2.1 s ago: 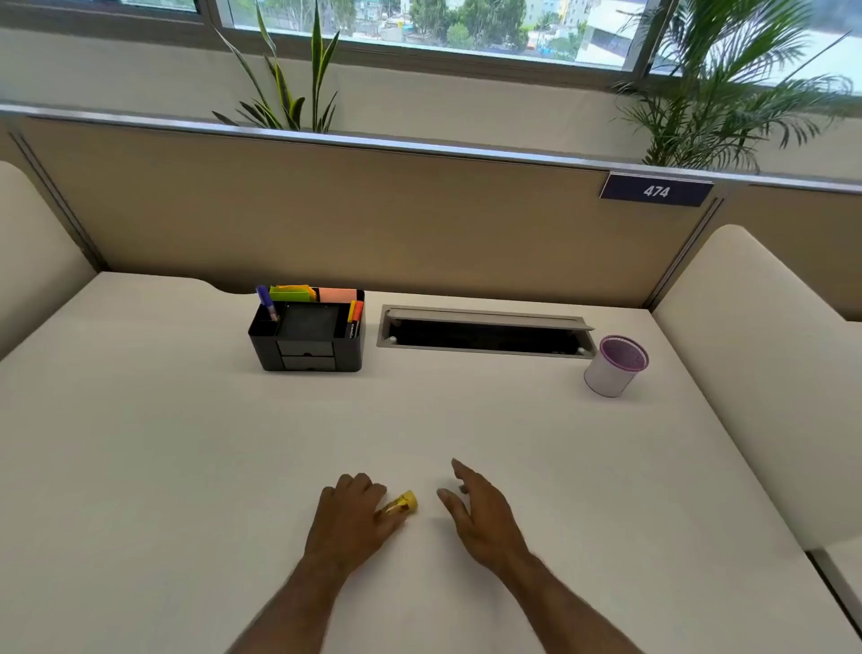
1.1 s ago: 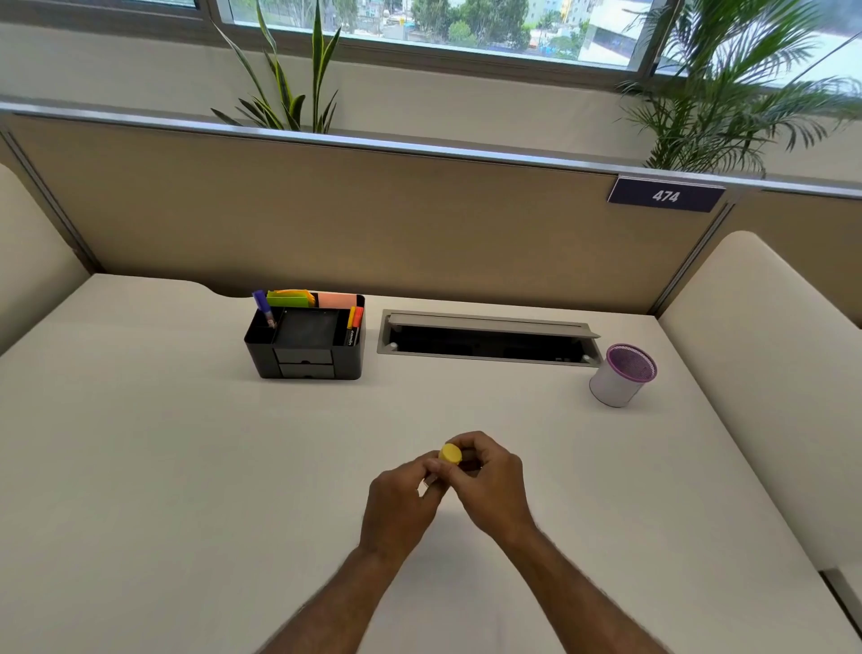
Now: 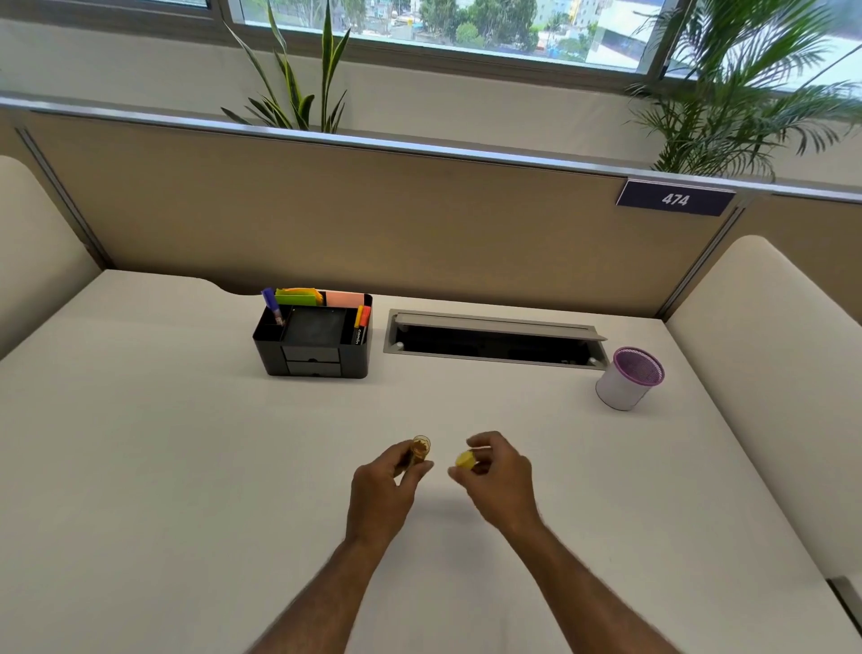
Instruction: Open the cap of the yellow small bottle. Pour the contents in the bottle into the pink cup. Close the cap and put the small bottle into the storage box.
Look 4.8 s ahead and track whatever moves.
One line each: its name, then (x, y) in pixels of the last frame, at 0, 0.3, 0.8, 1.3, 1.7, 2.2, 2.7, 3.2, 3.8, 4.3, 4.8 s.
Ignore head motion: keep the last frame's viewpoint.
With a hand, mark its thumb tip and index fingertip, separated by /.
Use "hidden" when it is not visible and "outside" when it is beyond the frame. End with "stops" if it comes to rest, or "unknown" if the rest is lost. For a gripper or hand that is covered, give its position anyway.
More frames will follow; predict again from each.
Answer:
small yellow bottle: (418, 450) (414, 455) (421, 457) (484, 425) (572, 394) (664, 365) (655, 353) (656, 348) (653, 349) (569, 352) (474, 379)
yellow bottle cap: (466, 460) (445, 502) (442, 511) stops
left hand: (429, 465)/(419, 443) (425, 469)/(417, 451) (432, 470)/(424, 451) (500, 441)/(492, 421) (533, 428)/(506, 395) (540, 446)/(518, 396) (538, 451)/(514, 408) (537, 450)/(514, 406) (538, 450)/(515, 405) (568, 379)/(541, 351) (483, 392)/(471, 375)
right hand: (451, 472)/(463, 450) (432, 508)/(448, 504) (427, 503)/(447, 470) (482, 446)/(482, 423) (556, 408)/(576, 393) (662, 375)/(667, 365) (646, 353)/(662, 334) (655, 348)/(684, 324) (654, 346)/(694, 323) (588, 345)/(574, 356) (489, 413)/(483, 419)

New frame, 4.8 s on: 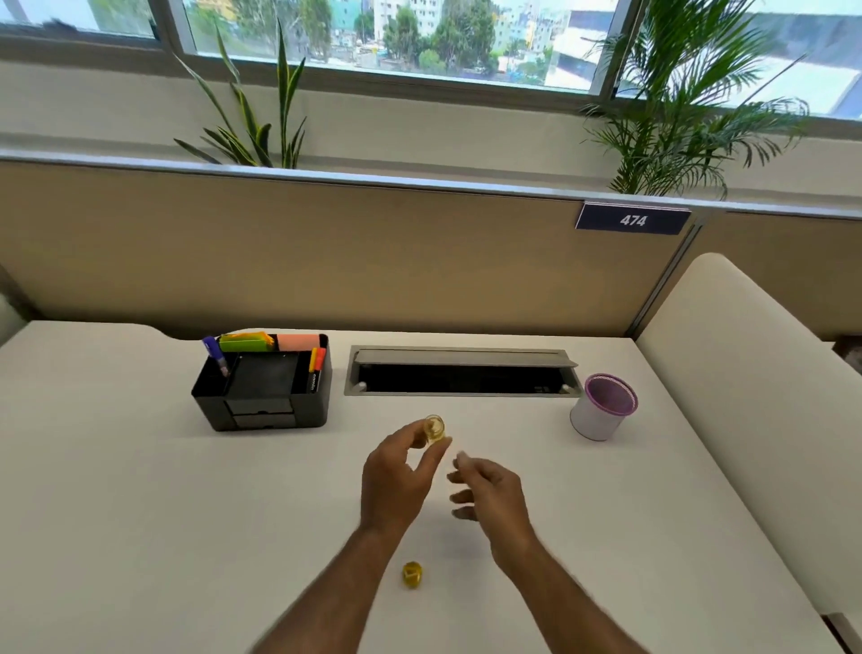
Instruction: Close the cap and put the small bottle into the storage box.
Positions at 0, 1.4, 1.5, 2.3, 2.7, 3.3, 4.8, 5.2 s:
small yellow bottle: (432, 430) (388, 468) (386, 470) (384, 476) (381, 476) (378, 475) (349, 476) (290, 419)
yellow bottle cap: (412, 574) (399, 442) (399, 444) (400, 455) (405, 457) (402, 460) (370, 463) (311, 401)
left hand: (443, 445)/(430, 425) (399, 481)/(385, 458) (400, 482)/(385, 459) (401, 479)/(390, 456) (404, 476)/(392, 450) (407, 482)/(384, 459) (378, 483)/(351, 471) (310, 480)/(283, 456)
right hand: (451, 467)/(446, 472) (383, 456)/(398, 425) (384, 459)/(394, 429) (389, 471)/(394, 447) (406, 468)/(401, 439) (401, 466)/(403, 448) (359, 466)/(368, 448) (292, 403)/(301, 385)

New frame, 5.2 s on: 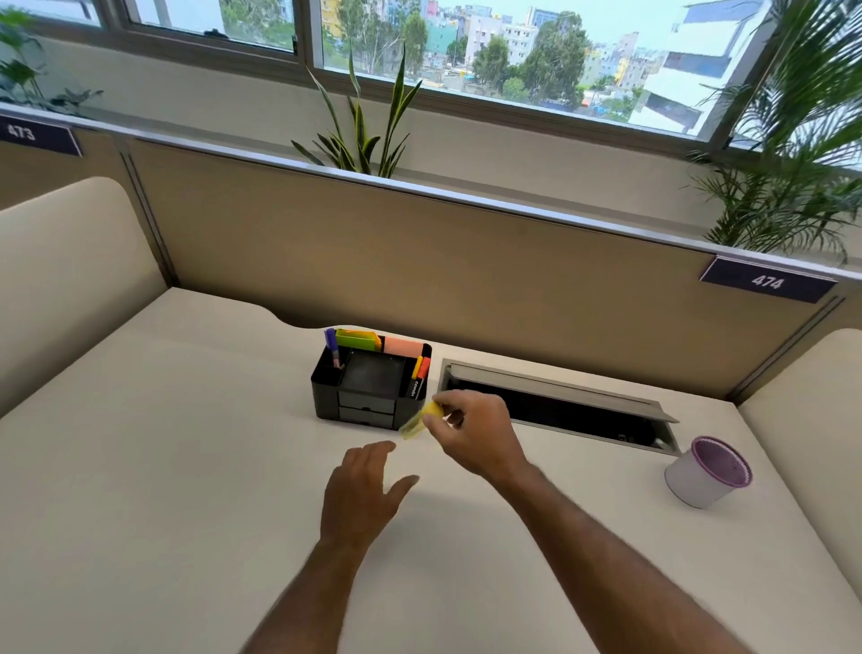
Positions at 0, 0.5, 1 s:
small yellow bottle: (416, 423) (336, 362) (325, 376)
yellow bottle cap: (432, 410) (347, 350) (329, 370)
left hand: (418, 485)/(390, 456) (386, 500)/(362, 461) (382, 495)/(362, 455)
right hand: (423, 409)/(428, 393) (344, 351)/(349, 351) (319, 374)/(335, 372)

